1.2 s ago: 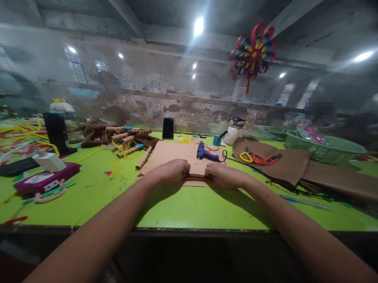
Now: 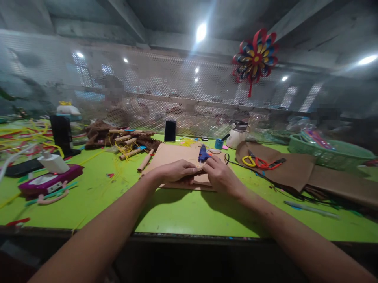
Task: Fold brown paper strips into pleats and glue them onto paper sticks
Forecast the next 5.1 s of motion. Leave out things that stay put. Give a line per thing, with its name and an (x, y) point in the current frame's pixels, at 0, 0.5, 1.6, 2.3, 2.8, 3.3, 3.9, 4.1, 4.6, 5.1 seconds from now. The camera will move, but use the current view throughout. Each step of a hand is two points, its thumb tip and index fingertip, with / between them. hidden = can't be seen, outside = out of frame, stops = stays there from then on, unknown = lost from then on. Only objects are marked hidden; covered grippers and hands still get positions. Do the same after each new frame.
pleated brown paper strip: (195, 176) (193, 175) (195, 170) (195, 170) (197, 167) (199, 170) (199, 171) (201, 173) (202, 173) (204, 175)
left hand: (201, 170)/(194, 183) (202, 170)/(200, 183) (201, 166)/(202, 175) (202, 166)/(202, 174) (202, 168)/(199, 175) (205, 173)/(204, 177) (205, 172)/(198, 180) (205, 172)/(200, 179) (205, 171)/(202, 177) (205, 176)/(201, 181)
right hand: (208, 170)/(205, 175) (207, 171)/(203, 171) (209, 168)/(206, 158) (208, 165)/(208, 159) (211, 164)/(207, 159) (206, 165)/(205, 167) (206, 168)/(205, 168) (206, 170)/(209, 177) (207, 172)/(206, 176) (209, 174)/(208, 181)

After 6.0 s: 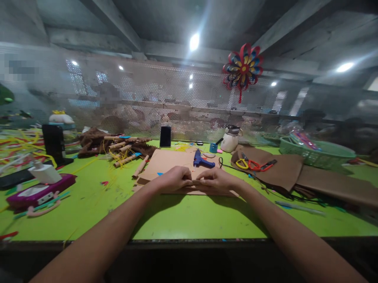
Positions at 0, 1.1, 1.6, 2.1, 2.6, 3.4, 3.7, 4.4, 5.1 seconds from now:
pleated brown paper strip: (195, 183) (195, 185) (195, 183) (196, 183) (196, 181) (191, 174) (194, 181) (198, 181) (197, 184)
left hand: (194, 183)/(190, 185) (189, 185)/(188, 185) (186, 182)/(184, 182) (193, 181)/(192, 183) (191, 179)/(191, 178) (196, 173)/(195, 179) (203, 183)/(199, 192) (197, 182)/(196, 183) (196, 184)/(195, 185)
right hand: (201, 183)/(198, 186) (203, 186)/(201, 185) (203, 184)/(204, 183) (203, 183)/(200, 184) (204, 180)/(206, 182) (197, 171)/(196, 172) (203, 177)/(199, 177) (202, 182)/(203, 185) (200, 185)/(198, 186)

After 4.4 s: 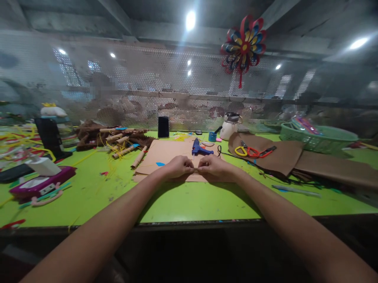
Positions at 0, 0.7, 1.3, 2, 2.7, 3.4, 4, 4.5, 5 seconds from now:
left hand: (194, 171)/(194, 171) (193, 172)/(193, 173) (192, 172)/(191, 172) (191, 171)/(190, 173) (185, 174)/(189, 174) (190, 172)/(186, 173) (185, 173)/(186, 174) (185, 170)/(184, 173) (194, 169)/(191, 170)

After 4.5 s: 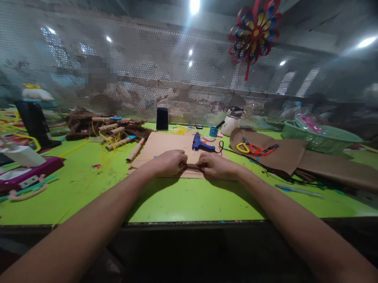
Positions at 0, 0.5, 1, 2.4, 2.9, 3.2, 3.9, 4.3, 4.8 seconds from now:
left hand: (185, 165)/(183, 168) (194, 165)/(190, 165) (194, 164)/(190, 166) (185, 164)/(182, 168) (182, 165)/(183, 168) (180, 165)/(184, 168) unknown
right hand: (203, 169)/(197, 170) (203, 166)/(199, 166) (204, 166)/(200, 165) (196, 165)/(199, 166) (200, 167)/(198, 167) (202, 169)/(198, 167) (203, 171)/(198, 168) (205, 169)/(198, 168) (204, 173)/(192, 155)

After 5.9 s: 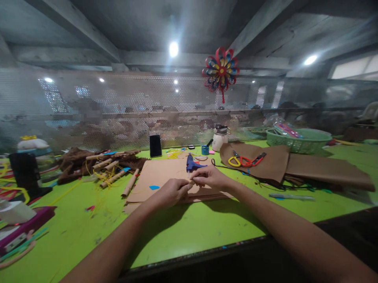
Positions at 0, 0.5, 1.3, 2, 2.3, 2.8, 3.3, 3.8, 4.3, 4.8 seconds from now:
pleated brown paper strip: (190, 183) (194, 182) (194, 181) (195, 181) (196, 184) (197, 181) (192, 171) (192, 176) (196, 173) (207, 164)
left hand: (194, 186)/(192, 194) (196, 188)/(198, 190) (199, 187)/(199, 190) (198, 184)/(196, 188) (197, 190)/(202, 189) (198, 193)/(203, 189) (192, 180)/(193, 180) (196, 183)/(194, 187) (196, 184)/(194, 188) (195, 185)/(198, 184)
right hand: (194, 181)/(191, 181) (198, 177)/(193, 178) (192, 181)/(190, 173) (198, 169)/(195, 169) (198, 169)/(194, 169) (201, 165)/(197, 165) (198, 172)/(197, 149) (196, 180)/(193, 178) (205, 162)/(197, 173) (215, 149)/(212, 160)

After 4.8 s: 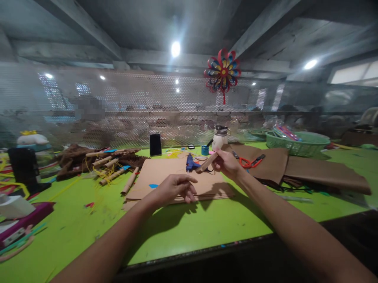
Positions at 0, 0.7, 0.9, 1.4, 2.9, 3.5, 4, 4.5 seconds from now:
pleated brown paper strip: (207, 164) (193, 179) (194, 177) (187, 172) (193, 170) (195, 176) (193, 183) (190, 180)
left hand: (194, 184)/(197, 183) (199, 185)/(199, 185) (198, 183)/(197, 185) (190, 177)/(191, 172) (192, 174)/(195, 180) (192, 178)/(201, 182) (194, 180)/(201, 189) (195, 178)/(195, 184)
right hand: (214, 149)/(212, 160) (199, 163)/(200, 175) (200, 162)/(201, 174) (193, 174)/(190, 165) (196, 166)/(195, 169) (202, 162)/(207, 170) (197, 167)/(204, 175) (198, 164)/(199, 173)

